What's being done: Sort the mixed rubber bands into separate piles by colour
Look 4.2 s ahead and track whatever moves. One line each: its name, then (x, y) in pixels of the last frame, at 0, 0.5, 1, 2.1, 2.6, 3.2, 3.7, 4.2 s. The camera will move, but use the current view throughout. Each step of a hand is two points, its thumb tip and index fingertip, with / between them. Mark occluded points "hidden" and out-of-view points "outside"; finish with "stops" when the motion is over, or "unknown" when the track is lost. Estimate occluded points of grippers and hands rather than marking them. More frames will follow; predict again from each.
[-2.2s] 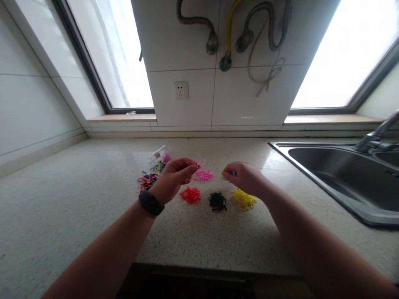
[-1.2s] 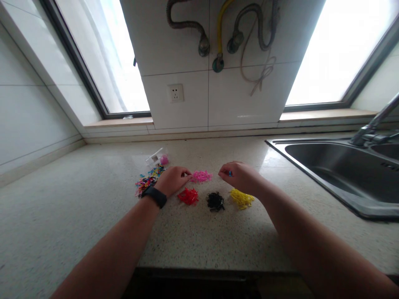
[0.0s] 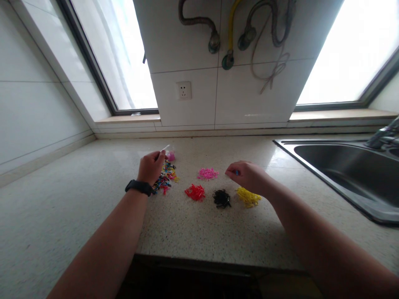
yellow rubber band: hidden hidden (175, 177) (228, 169) (240, 164) stops
right hand: (228, 173)/(228, 176) (208, 168)/(207, 171) (175, 181)/(179, 176) (229, 172)/(230, 171) (239, 168)/(242, 166) (239, 163)/(239, 164) (241, 161)/(241, 166) (241, 161)/(241, 167)

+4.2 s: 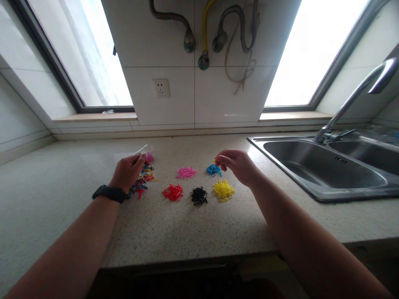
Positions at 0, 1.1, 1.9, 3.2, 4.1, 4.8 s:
left hand: (146, 156)/(147, 165) (147, 156)/(148, 166) (148, 156)/(148, 166) (154, 167)/(156, 169) (152, 175)/(153, 175) (171, 165)/(170, 165)
right hand: (215, 157)/(216, 163) (213, 168)/(214, 164) (222, 176)/(220, 175) (219, 173)/(221, 176) (217, 174)/(220, 177) (215, 173)/(218, 177)

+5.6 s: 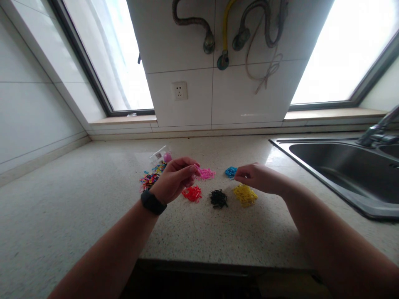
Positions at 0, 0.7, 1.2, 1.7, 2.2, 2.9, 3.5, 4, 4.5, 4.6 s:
pink rubber band: (198, 169) (199, 176) (201, 176) (200, 177) (199, 177) (200, 174) (201, 172) (202, 173) hidden hidden
left hand: (196, 168)/(196, 167) (199, 173)/(198, 173) (201, 173)/(199, 176) (202, 174)/(199, 175) (201, 174)/(198, 174) (202, 173)/(197, 174) (201, 171)/(196, 174) (202, 173)/(200, 174) (197, 174)/(196, 175) (193, 172)/(193, 174)

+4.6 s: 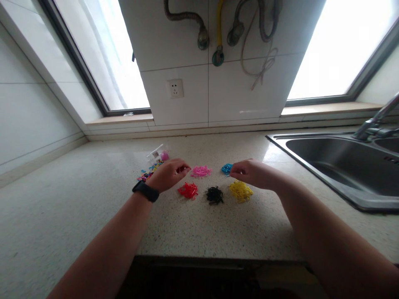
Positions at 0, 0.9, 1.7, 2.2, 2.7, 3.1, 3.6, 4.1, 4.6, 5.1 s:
yellow rubber band: hidden hidden (173, 175) (218, 158) (236, 160) (236, 156) (238, 157) (239, 157) (238, 158) (237, 161)
left hand: (189, 170)/(190, 172) (151, 149)/(158, 157) (155, 150)/(161, 159) (158, 152)/(162, 161) (159, 154)/(163, 163) stops
right hand: (232, 176)/(233, 179) (200, 170)/(200, 172) (175, 175)/(175, 174) (219, 159)/(218, 159) (236, 157)/(236, 159) (236, 156)/(236, 160) (239, 158)/(238, 161) (239, 157)/(239, 161) (239, 159)/(239, 162) (238, 161)/(238, 163)

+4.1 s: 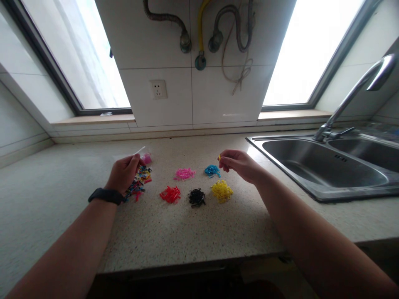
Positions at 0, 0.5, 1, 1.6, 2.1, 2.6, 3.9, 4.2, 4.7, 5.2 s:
yellow rubber band: (219, 158) (219, 159) (218, 162) (218, 162) (217, 162) (218, 163) (216, 166) (217, 166) (216, 168) (216, 183)
right hand: (219, 158)/(220, 162) (219, 160)/(219, 162) (218, 162)/(218, 164) (218, 163)/(218, 165) (219, 163)/(219, 164) (219, 166)/(219, 163) (219, 169)/(218, 164) (218, 169)/(218, 165) (218, 169)/(216, 167) (218, 184)/(217, 184)

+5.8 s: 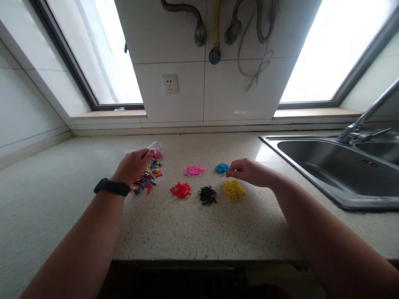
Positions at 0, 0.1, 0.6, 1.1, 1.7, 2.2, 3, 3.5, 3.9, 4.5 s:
red rubber band: hidden hidden (159, 175) (159, 174) (166, 164) (185, 169) (183, 174) (181, 174) (180, 174) (175, 188)
left hand: (153, 153)/(154, 160) (154, 160)/(153, 164) (160, 175)/(156, 177) (157, 175)/(155, 176) (166, 167)/(164, 169) (183, 170)/(181, 170) (182, 174)/(180, 174) (181, 175)/(179, 174) (180, 176)/(178, 175) (174, 189)/(174, 188)

